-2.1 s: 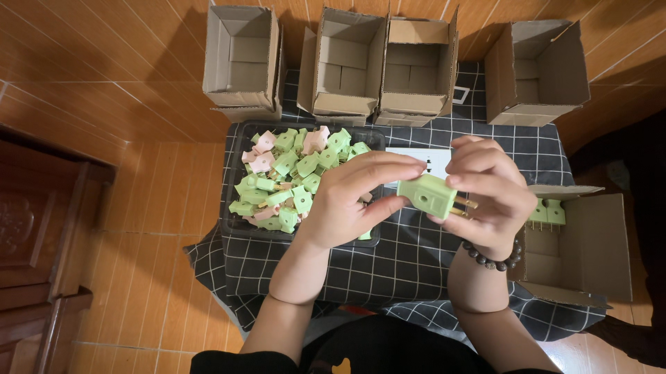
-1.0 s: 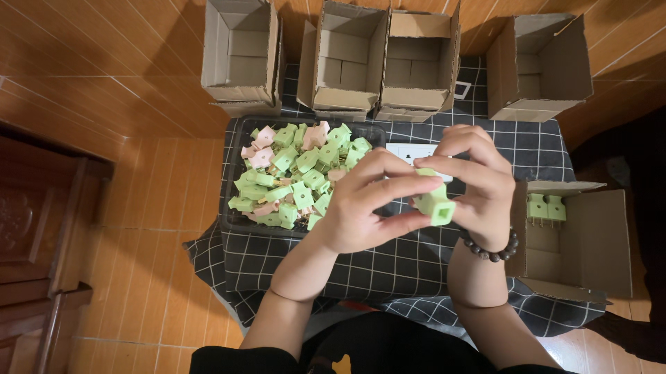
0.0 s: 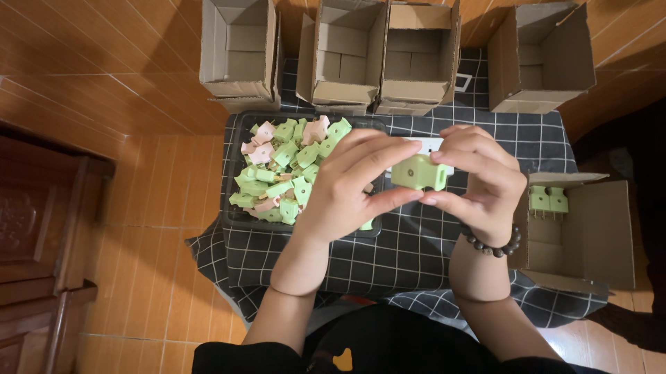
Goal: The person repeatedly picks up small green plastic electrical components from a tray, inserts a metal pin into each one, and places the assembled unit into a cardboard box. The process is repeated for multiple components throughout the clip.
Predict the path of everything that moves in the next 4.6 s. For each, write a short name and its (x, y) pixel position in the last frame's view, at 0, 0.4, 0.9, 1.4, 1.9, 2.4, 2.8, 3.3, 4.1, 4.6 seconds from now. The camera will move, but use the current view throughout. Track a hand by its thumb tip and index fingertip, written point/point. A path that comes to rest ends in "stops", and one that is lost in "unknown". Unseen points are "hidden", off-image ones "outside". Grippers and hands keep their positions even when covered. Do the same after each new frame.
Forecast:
green two-pin plug: (418, 173) (406, 140) (406, 142) (416, 137) (427, 131) (431, 138) (434, 142) (447, 134) (540, 228) (530, 196)
left hand: (422, 192)/(419, 146) (406, 156)/(408, 119) (401, 148)/(405, 134) (417, 163)/(408, 142) (418, 135)/(434, 129) (440, 146)/(448, 134) (437, 160)/(442, 127) (456, 152)/(443, 129) (455, 260)/(469, 220) (447, 262)/(457, 241)
right hand: (417, 195)/(431, 156) (396, 171)/(422, 118) (400, 161)/(423, 126) (402, 163)/(426, 126) (403, 164)/(433, 126) (404, 166)/(437, 125) (404, 162)/(438, 121) (407, 165)/(440, 123) (526, 244)/(536, 224) (528, 208)/(532, 206)

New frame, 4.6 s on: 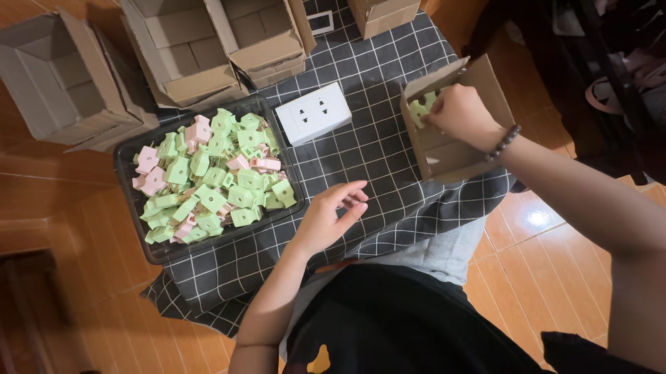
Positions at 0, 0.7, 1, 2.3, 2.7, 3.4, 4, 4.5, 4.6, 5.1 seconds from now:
green two-pin plug: (420, 112) (418, 118) (418, 113) (400, 120) stops
green two-pin plug: hidden hidden hidden hidden (250, 123) (273, 162) (266, 150) (258, 148) (259, 148) (247, 142)
left hand: (366, 208)/(367, 184) (355, 209)/(359, 196) (355, 210)/(358, 199) (254, 141)/(243, 129) (246, 139)/(245, 119) (265, 178)/(237, 143) (265, 165)/(231, 131) (252, 179)/(219, 138) (254, 178)/(217, 137) (236, 162)/(209, 140)
right hand: (429, 122)/(432, 119) (421, 130)/(428, 116) (424, 123)/(431, 113) (319, 213)/(313, 204) (271, 165)/(262, 123) (301, 175)/(292, 142) (292, 165)/(278, 134) (289, 151)/(275, 119) (288, 153)/(276, 120) (274, 135)/(261, 112)

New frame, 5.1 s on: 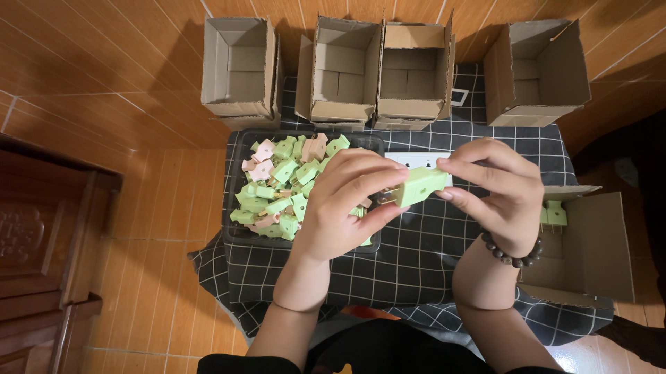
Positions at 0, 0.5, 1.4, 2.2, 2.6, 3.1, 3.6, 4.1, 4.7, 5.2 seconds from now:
green two-pin plug: (423, 186) (419, 204) (417, 195) (421, 197) (423, 198) (422, 198) (420, 195) (422, 202) (424, 201) (419, 194)
left hand: (407, 199)/(403, 174) (426, 221)/(421, 184) (414, 206)/(413, 174) (414, 205)/(414, 176) (417, 211)/(414, 177) (417, 213)/(417, 185) (411, 204)/(414, 176) (415, 212)/(417, 186) (428, 215)/(424, 174) (418, 203)/(412, 174)
right hand: (444, 189)/(444, 164) (425, 197)/(408, 171) (417, 218)/(432, 170) (428, 223)/(440, 185) (433, 217)/(441, 173) (427, 209)/(434, 174) (425, 209)/(439, 181) (425, 206)/(435, 176) (423, 212)/(427, 175) (432, 205)/(440, 172)

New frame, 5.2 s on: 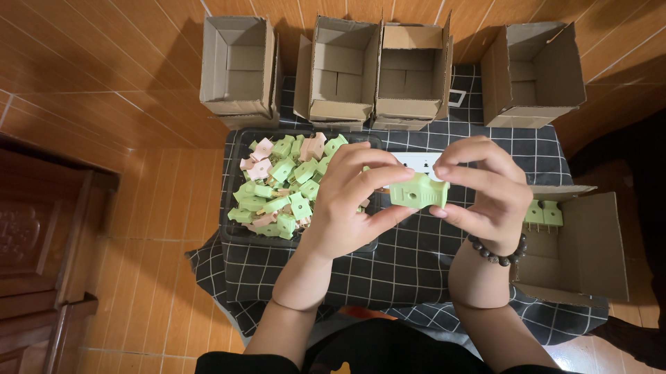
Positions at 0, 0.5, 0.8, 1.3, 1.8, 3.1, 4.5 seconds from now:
left hand: (417, 201)/(411, 172) (420, 214)/(408, 171) (418, 199)/(414, 162) (421, 212)/(408, 172) (420, 208)/(411, 174) (414, 211)/(406, 163) (411, 210)/(402, 167)
right hand: (431, 203)/(439, 171) (424, 203)/(435, 178) (428, 199)/(439, 182) (415, 189)/(415, 164) (429, 190)/(431, 162) (432, 200)/(445, 179) (459, 174)/(444, 209)

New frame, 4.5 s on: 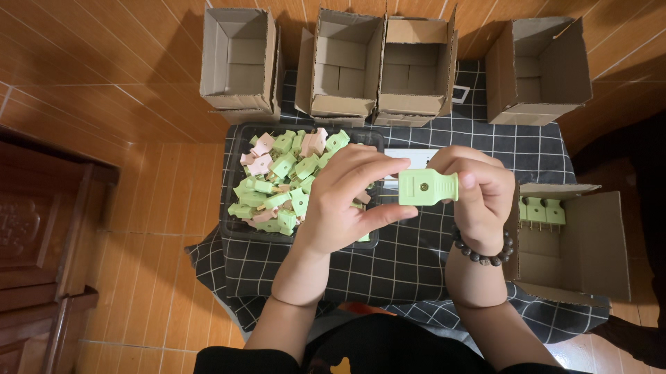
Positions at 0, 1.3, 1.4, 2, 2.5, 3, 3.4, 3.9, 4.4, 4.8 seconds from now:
green two-pin plug: (427, 187) (400, 171) (427, 154) (424, 160) (425, 159) (426, 159) (409, 139) hidden hidden hidden
left hand: (414, 207)/(406, 163) (425, 198)/(418, 152) (450, 173)/(443, 132) (422, 171)/(422, 156) (437, 170)/(430, 161) (428, 173)/(426, 155) (401, 143)/(422, 140) (395, 166)/(407, 169) (413, 155)/(414, 155) (403, 162)/(406, 154)
right hand: (464, 170)/(448, 206) (404, 178)/(407, 171) (408, 174)/(425, 157) (410, 189)/(439, 140) (408, 194)/(432, 150) (409, 193)/(433, 150) (410, 193)/(431, 151) stops

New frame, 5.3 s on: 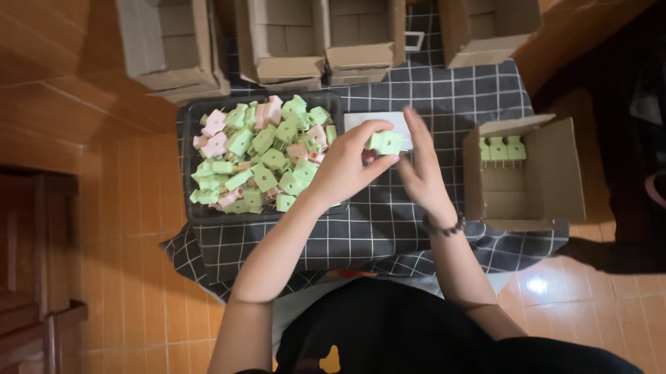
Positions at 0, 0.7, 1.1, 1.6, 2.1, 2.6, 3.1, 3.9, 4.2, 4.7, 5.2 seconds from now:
green two-pin plug: (385, 142) (506, 149) (489, 141) (484, 139) (484, 149) (484, 149) hidden hidden hidden hidden hidden
green two-pin plug: hidden hidden hidden hidden hidden hidden (346, 128) (381, 145) stops
left hand: (395, 160)/(393, 128) (424, 203)/(432, 189) (425, 206)/(435, 201) (425, 205)/(434, 202) (363, 151)/(368, 144) (299, 131)/(293, 119) (334, 139)/(339, 106) (357, 157)/(349, 133) (362, 168)/(346, 136) (363, 147)/(359, 125) (371, 167)/(358, 117)
right hand: (392, 159)/(405, 110) (510, 161)/(522, 141) (497, 156)/(499, 151) (484, 166)/(491, 151) (435, 254)/(432, 240) (359, 239)/(356, 230) (369, 156)/(373, 92) (399, 162)/(407, 126) (400, 170)/(399, 129) (396, 168)/(405, 129) (395, 165)/(404, 121)

